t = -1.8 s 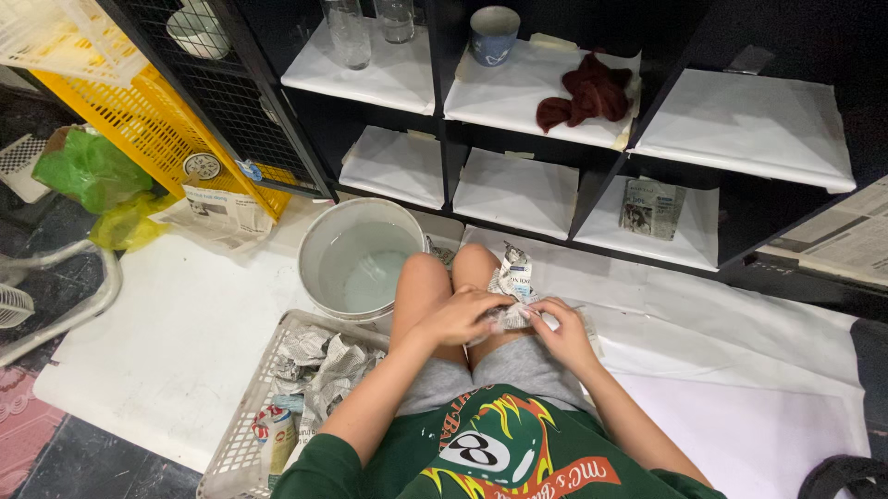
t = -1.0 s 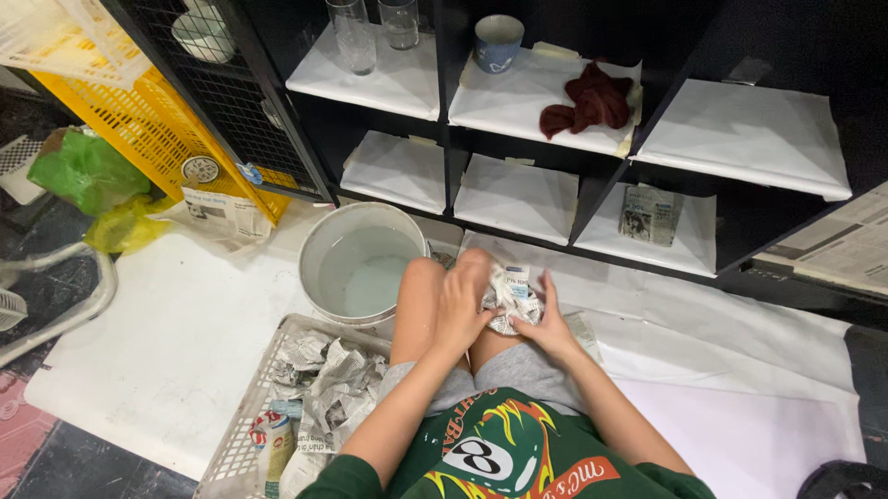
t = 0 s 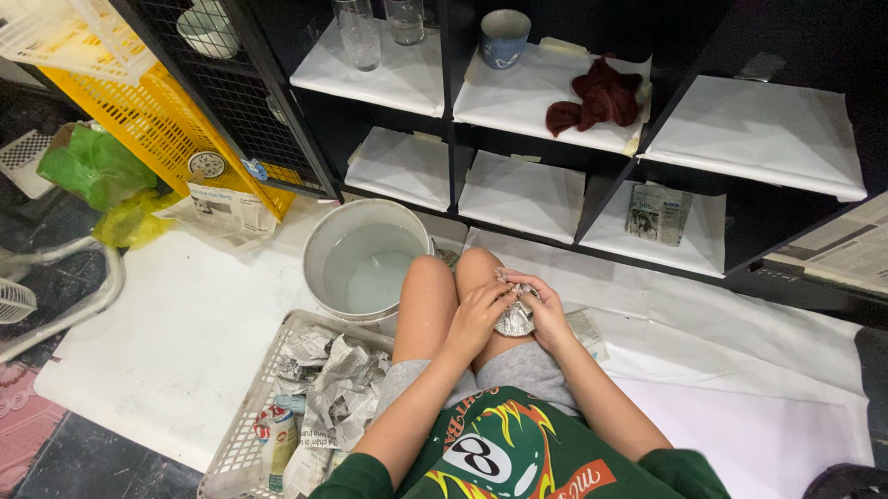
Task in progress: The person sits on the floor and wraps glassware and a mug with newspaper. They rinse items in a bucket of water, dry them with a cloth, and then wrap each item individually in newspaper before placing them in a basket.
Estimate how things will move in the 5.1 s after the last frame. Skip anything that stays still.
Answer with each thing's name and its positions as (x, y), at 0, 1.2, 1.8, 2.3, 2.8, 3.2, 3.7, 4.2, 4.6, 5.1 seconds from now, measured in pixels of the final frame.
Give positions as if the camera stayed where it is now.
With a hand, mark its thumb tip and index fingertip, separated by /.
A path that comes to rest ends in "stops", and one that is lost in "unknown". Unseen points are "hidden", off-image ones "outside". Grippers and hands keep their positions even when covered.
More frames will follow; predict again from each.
small newspaper-wrapped bundle: (515, 310) (514, 305) (514, 304) (514, 303) (509, 295) (394, 297) (352, 356) (340, 362) (283, 350) (308, 343)
left hand: (505, 308)/(515, 289) (515, 312)/(511, 300) (513, 306)/(509, 297) (508, 307)/(509, 299) (500, 312)/(506, 284) (392, 305)/(405, 298) (348, 360)/(355, 349) (343, 369)/(337, 359) (297, 344)/(279, 351) (306, 345)/(290, 351)
right hand: (518, 296)/(509, 279) (533, 271)/(524, 272) (526, 276)/(525, 267) (517, 275)/(516, 266) (511, 270)/(505, 266) (417, 283)/(407, 270) (364, 339)/(361, 341) (355, 349)/(353, 348) (357, 328)/(357, 333) (406, 273)/(396, 282)

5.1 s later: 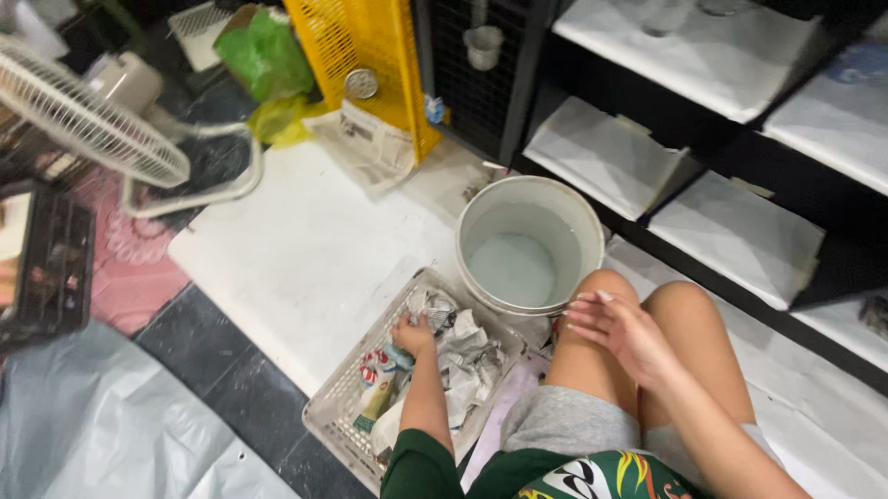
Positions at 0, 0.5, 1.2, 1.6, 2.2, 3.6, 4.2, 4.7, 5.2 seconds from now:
blue ceramic mug: (860, 62) (860, 62) (860, 62) (860, 62) (860, 62) (637, 252) (543, 254) (524, 265) (541, 244)
left hand: (425, 306)/(407, 306) (426, 285)/(416, 273) (718, 256)/(734, 249) (751, 328)/(769, 323) (818, 258)/(829, 242) (647, 284)/(654, 269) (514, 263)/(513, 257) (531, 264)/(527, 264) (530, 225)/(534, 230)
right hand: (607, 295)/(584, 298) (714, 303)/(693, 301) (880, 359)/(870, 354) (882, 344)/outside (854, 335)/outside (632, 277)/(667, 221) (560, 270)/(539, 235) (528, 287)/(513, 246) (536, 253)/(537, 229)

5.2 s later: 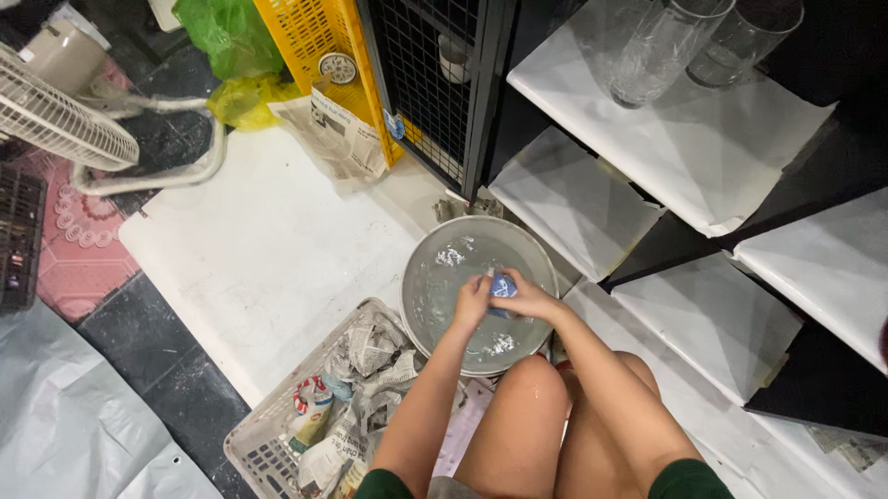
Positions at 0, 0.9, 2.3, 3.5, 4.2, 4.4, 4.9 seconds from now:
blue ceramic mug: (501, 288) (458, 281) (462, 306) (468, 275) (500, 294) (558, 322) (708, 439)
dark red cloth: (882, 342) (882, 342) (882, 342) (882, 342) (882, 342) outside (724, 397)
left hand: (488, 270)/(495, 274) (476, 298)/(469, 285) (486, 306)/(455, 293) (449, 306)/(447, 262) (510, 314)/(488, 255) (573, 345)/(540, 279) (718, 461)/(688, 355)
right hand: (491, 302)/(500, 271) (495, 302)/(494, 298) (487, 315)/(494, 296) (506, 336)/(518, 297) outside outside (793, 480)/(844, 460)

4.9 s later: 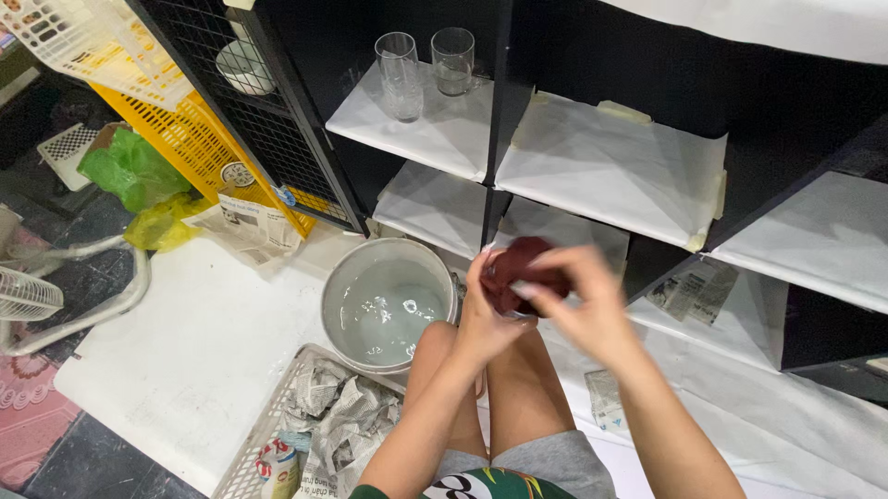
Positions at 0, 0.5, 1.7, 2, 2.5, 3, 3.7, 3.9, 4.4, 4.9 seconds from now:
blue ceramic mug: (505, 294) (506, 305) (477, 287) (497, 290) (444, 282) (377, 278) (390, 291) (378, 290) (390, 293) (434, 291)
dark red cloth: (524, 273) (518, 292) (543, 280) (524, 257) (478, 251) (415, 273) (404, 266) (400, 265) (502, 227) (622, 163)
left hand: (536, 316)/(481, 250) (510, 310)/(500, 266) (508, 319)/(461, 260) (524, 319)/(479, 267) (430, 270)/(431, 285) (349, 289)/(367, 276) (357, 277)/(380, 263) (349, 291)/(371, 268) (358, 298)/(357, 283) (406, 284)/(419, 289)
right hand: (535, 286)/(548, 260) (504, 308)/(489, 293) (577, 285)/(551, 265) (556, 265)/(516, 256) (472, 268)/(482, 242) (413, 274)/(419, 267) (408, 297)/(410, 279) (414, 271)/(417, 261) (520, 246)/(530, 243) (574, 228)/(579, 197)

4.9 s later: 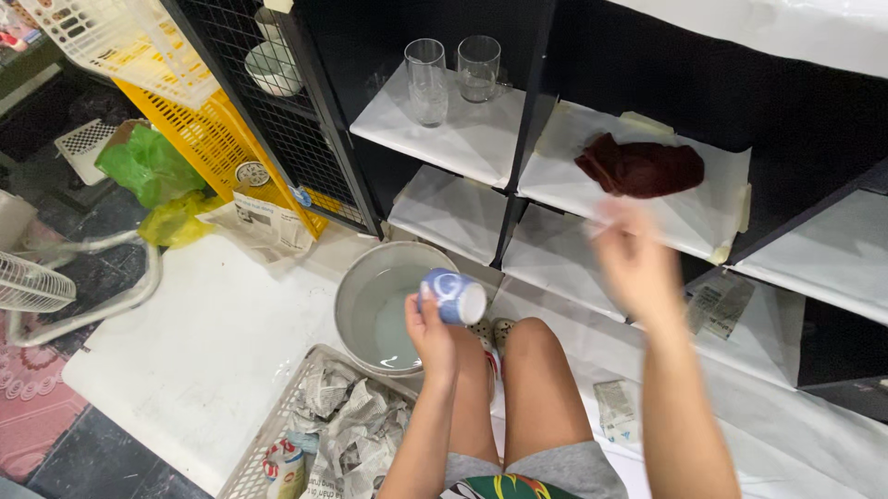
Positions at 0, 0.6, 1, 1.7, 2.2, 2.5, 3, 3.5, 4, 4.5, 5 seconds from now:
blue ceramic mug: (452, 298) (451, 308) (485, 321) (664, 402) (734, 443) (734, 446) (708, 430) (515, 411) (503, 400) (506, 436) (506, 436)
newspaper sheet with blue lettering: hidden hidden hidden hidden (657, 310) (658, 313) (672, 331) (480, 292) (458, 313) (507, 335) (481, 350)
left hand: (425, 291)/(438, 296) (396, 296)/(403, 291) (436, 330)/(427, 310) (630, 369)/(633, 356) (661, 345)/(675, 316) (658, 334)/(662, 329) (626, 329)/(624, 322) (452, 336)/(450, 331) (428, 366)/(433, 350) (469, 374)/(469, 352) (453, 391)/(430, 351)
right hand: (596, 239)/(601, 208) (444, 336)/(450, 296) (472, 349)/(494, 288) (627, 408)/(669, 388) (707, 432)/(734, 430) (709, 433)/(734, 435) (675, 430)/(701, 416) (502, 444)/(527, 380) (505, 425)/(524, 374) (538, 365)/(525, 355) (563, 375)/(554, 353)

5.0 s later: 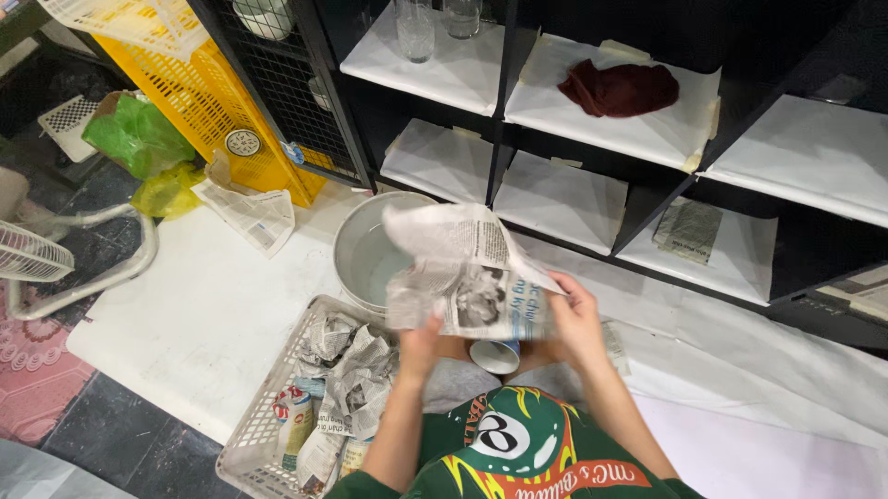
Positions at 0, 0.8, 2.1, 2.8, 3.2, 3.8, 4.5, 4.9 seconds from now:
blue ceramic mug: (495, 353) (505, 353) hidden hidden hidden hidden (548, 264) (561, 252)
newspaper sheet with blue lettering: (469, 274) (460, 308) (490, 278) (483, 271) (488, 259) (509, 271) (550, 252) (556, 251)
left hand: (443, 310)/(421, 278) (490, 354)/(492, 330) (468, 308)/(500, 292) (471, 306)/(498, 293) (484, 284)/(496, 267) (503, 295)/(509, 283) (497, 247)/(496, 210) (504, 272)/(526, 235)
right hand: (547, 293)/(538, 275) (544, 343)/(547, 324) (564, 314)/(573, 253) (544, 281)/(560, 244) (525, 315)/(566, 264) (533, 314)/(538, 241) (586, 266)/(550, 252) (604, 249)/(554, 235)

